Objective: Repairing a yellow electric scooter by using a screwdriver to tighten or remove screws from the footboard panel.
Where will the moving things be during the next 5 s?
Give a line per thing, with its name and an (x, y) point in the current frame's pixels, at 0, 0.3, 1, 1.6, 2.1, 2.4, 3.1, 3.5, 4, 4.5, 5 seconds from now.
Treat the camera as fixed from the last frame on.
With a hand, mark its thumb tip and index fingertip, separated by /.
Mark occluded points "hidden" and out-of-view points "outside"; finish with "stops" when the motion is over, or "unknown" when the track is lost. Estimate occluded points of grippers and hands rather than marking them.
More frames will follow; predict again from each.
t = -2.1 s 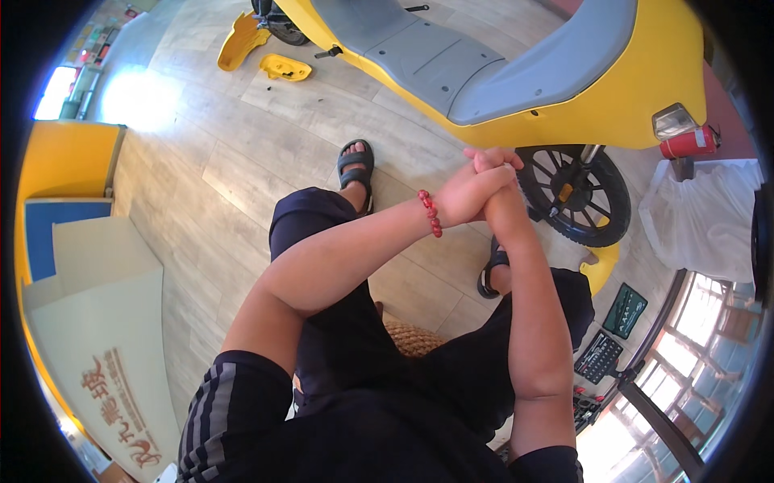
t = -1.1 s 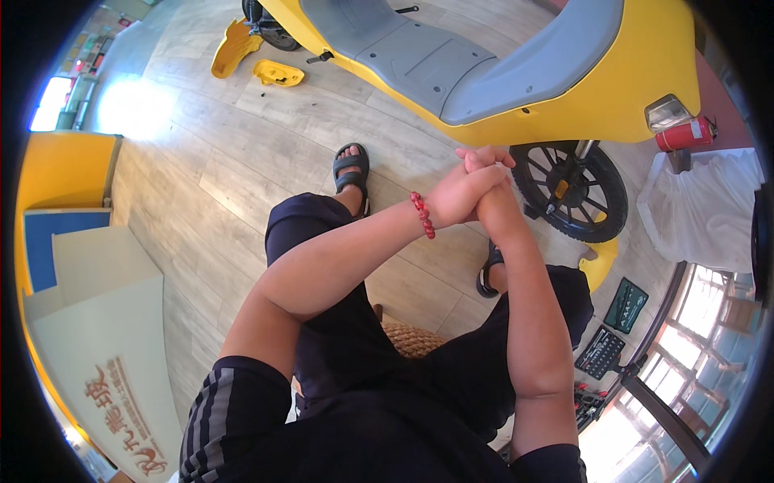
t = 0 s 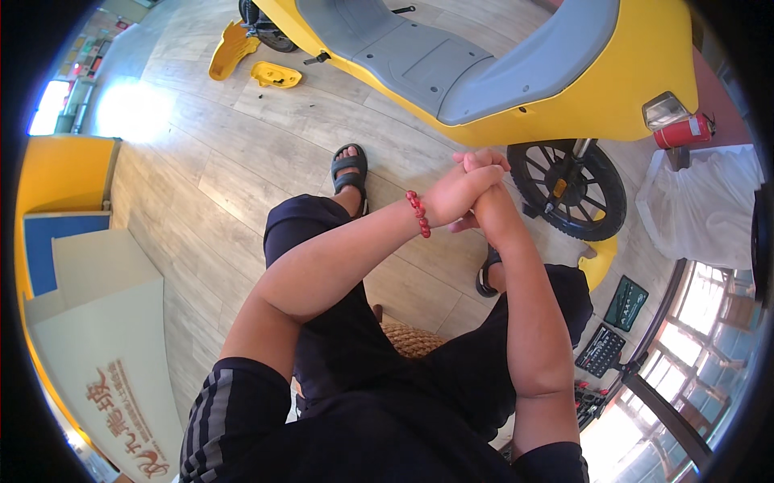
black flexible-shaft screwdriver: hidden hidden hidden hidden hidden outside outside (289, 15) (676, 425) (542, 343) (462, 451)
left hand: (495, 167)/(503, 169) (495, 169)/(502, 170) (496, 174)/(488, 163) (451, 177)/(443, 160) (413, 153)/(405, 153) (401, 153)/(394, 154) (379, 127)/(381, 118) (351, 162)/(358, 158) (355, 208)/(356, 206) (269, 284)/(309, 193) (298, 397)/(328, 361)
right hand: (470, 151)/(455, 155) (470, 151)/(455, 162) (475, 156)/(461, 181) (436, 195)/(438, 185) unknown

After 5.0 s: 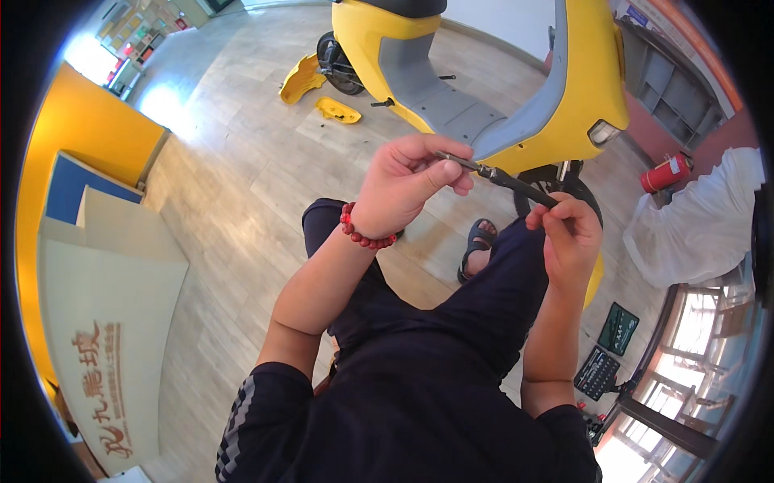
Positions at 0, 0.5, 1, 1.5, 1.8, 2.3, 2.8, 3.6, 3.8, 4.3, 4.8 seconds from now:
black flexible-shaft screwdriver: (503, 180) (483, 188) (471, 208) (455, 207) (443, 198) (429, 197) (416, 186) (296, 171) (262, 102) (305, 3) outside
left hand: (449, 167)/(465, 149) (436, 163)/(442, 160) (428, 198)/(437, 186) (435, 191)/(446, 188) (421, 185)/(437, 179) (404, 188)/(423, 178) (410, 176)/(410, 179) (280, 176)/(291, 177) (252, 104)/(262, 107) (292, 7)/(301, 10) outside
right hand: (545, 216)/(551, 205) (545, 203)/(510, 191) (505, 225)/(484, 206) (469, 232)/(448, 223) (453, 228)/(442, 214) (441, 227)/(439, 203) (410, 212)/(407, 211) (298, 190)/(300, 204) (263, 116)/(257, 128) (305, 9)/(297, 18) outside

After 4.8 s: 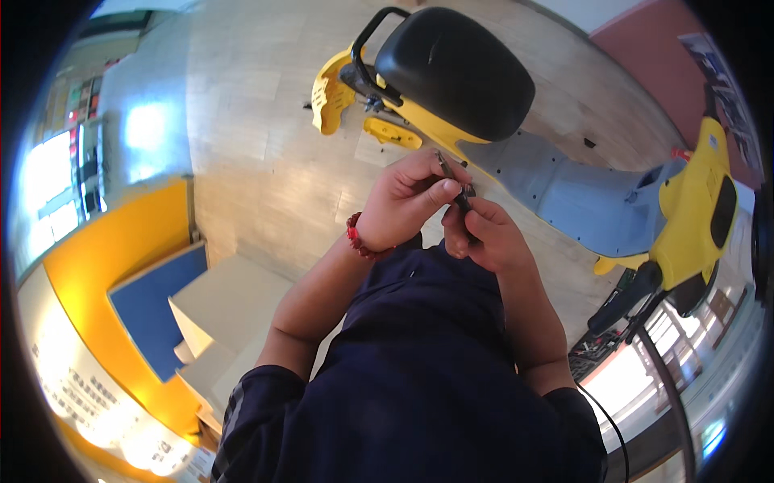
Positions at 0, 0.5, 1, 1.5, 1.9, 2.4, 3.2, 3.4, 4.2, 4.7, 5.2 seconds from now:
black flexible-shaft screwdriver: (461, 197) (405, 221) (415, 266) (441, 353) (445, 362) (442, 356) (384, 272) (381, 268) (360, 279) (389, 223) (442, 220)
wicker chair with dark wooden rim: (489, 316) (489, 316) (489, 316) (498, 346) (495, 339) (497, 334) (503, 309) (491, 301) (451, 298) (470, 258) (470, 258)
left hand: (451, 185)/(461, 179) (401, 207)/(412, 213) (431, 239)/(431, 258) (460, 343)/(455, 350) (464, 353)/(455, 358) (462, 348)/(452, 352) (403, 264)/(393, 273) (402, 258)/(391, 268) (381, 270)/(373, 280) (415, 208)/(406, 222) (455, 199)/(460, 211)
right hand: (471, 211)/(444, 222) (402, 238)/(382, 238) (420, 294)/(421, 277) (454, 365)/(459, 365) (462, 378)/(457, 381) (463, 370)/(463, 367) (477, 339)/(478, 338) (457, 334)/(461, 332) (409, 344)/(409, 339) (450, 300)/(452, 293) (450, 239)/(435, 228)

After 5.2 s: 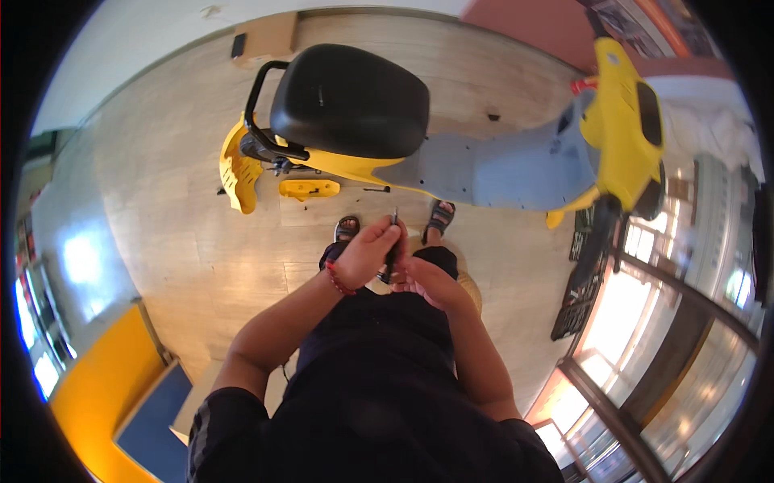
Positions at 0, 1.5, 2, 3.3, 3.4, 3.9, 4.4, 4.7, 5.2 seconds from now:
black flexible-shaft screwdriver: (392, 251) (421, 183) (466, 227) (488, 248) (485, 221) (482, 175) (481, 186) stops
left hand: (395, 227)/(405, 236) (409, 184)/(415, 180) (450, 228)/(458, 221) (472, 245)/(477, 240) (466, 217)/(470, 214) (441, 234)/(440, 231) (446, 235)/(444, 235) stops
right hand: (406, 265)/(387, 261) (430, 186)/(426, 189) (479, 232)/(470, 233) (497, 253)/(490, 246) (496, 231)/(491, 223) (484, 178)/(486, 178) (484, 186)/(488, 187) stops

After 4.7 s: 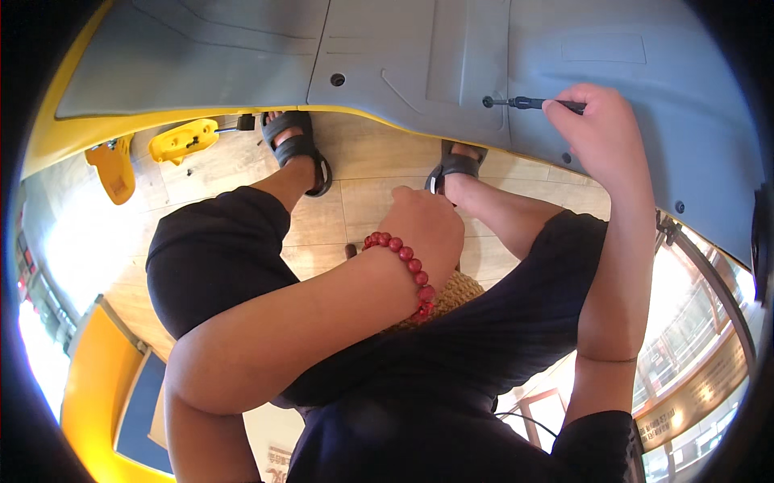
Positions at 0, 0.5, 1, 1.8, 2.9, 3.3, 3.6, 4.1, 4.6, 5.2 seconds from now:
black flexible-shaft screwdriver: (535, 104) (534, 102) (527, 97) (522, 87) (520, 78) (514, 78) (507, 77) (528, 75) stops
left hand: (433, 239)/(429, 233) (431, 240)/(429, 233) (429, 238)/(428, 230) (448, 190)/(441, 171) (503, 91)/(500, 84) (501, 85)/(498, 80) (499, 89)/(495, 84) (512, 91)/(507, 77) (510, 88)/(507, 77) (511, 95)/(501, 80)
right hand: (547, 104)/(557, 112) (545, 103)/(555, 109) (542, 93)/(556, 105) (531, 86)/(542, 78) (538, 83)/(545, 80) (534, 43)/(544, 73) (518, 42)/(533, 68) (536, 46)/(570, 78) (544, 61)/(537, 61) (564, 89)/(543, 52)

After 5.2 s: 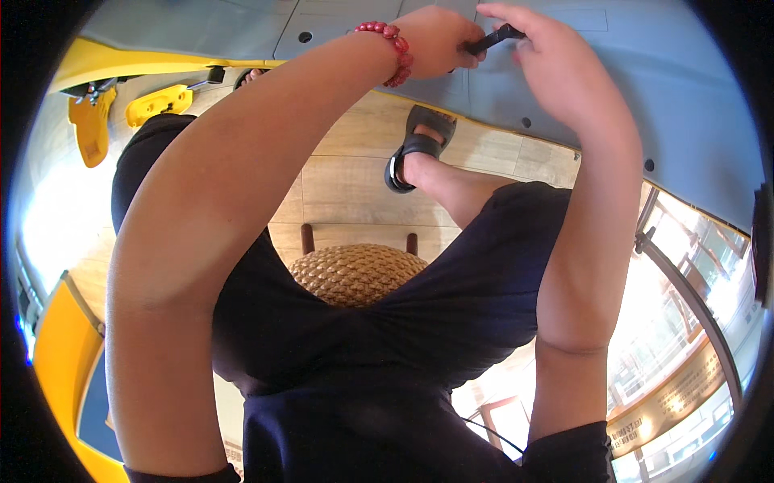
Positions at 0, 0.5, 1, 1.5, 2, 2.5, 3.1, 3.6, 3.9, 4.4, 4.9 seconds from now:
left hand: (473, 66)/(466, 54) (474, 74)/(465, 54) (481, 75)/(480, 60) (480, 75)/(480, 57) (477, 70)/(476, 56) (472, 73)/(467, 53) (475, 67)/(471, 52) (473, 66)/(474, 46) (471, 69)/(469, 54) (475, 64)/(472, 51) (470, 59)/(465, 48)
right hand: (516, 38)/(499, 12) (486, 23)/(480, 30) (489, 28)/(484, 17) (489, 36)/(481, 22) (496, 27)/(493, 10) (479, 32)/(476, 15) (502, 24)/(506, 13) (491, 29)/(493, 22) (492, 34)/(482, 22) (496, 25)/(493, 27) (510, 39)/(523, 47)

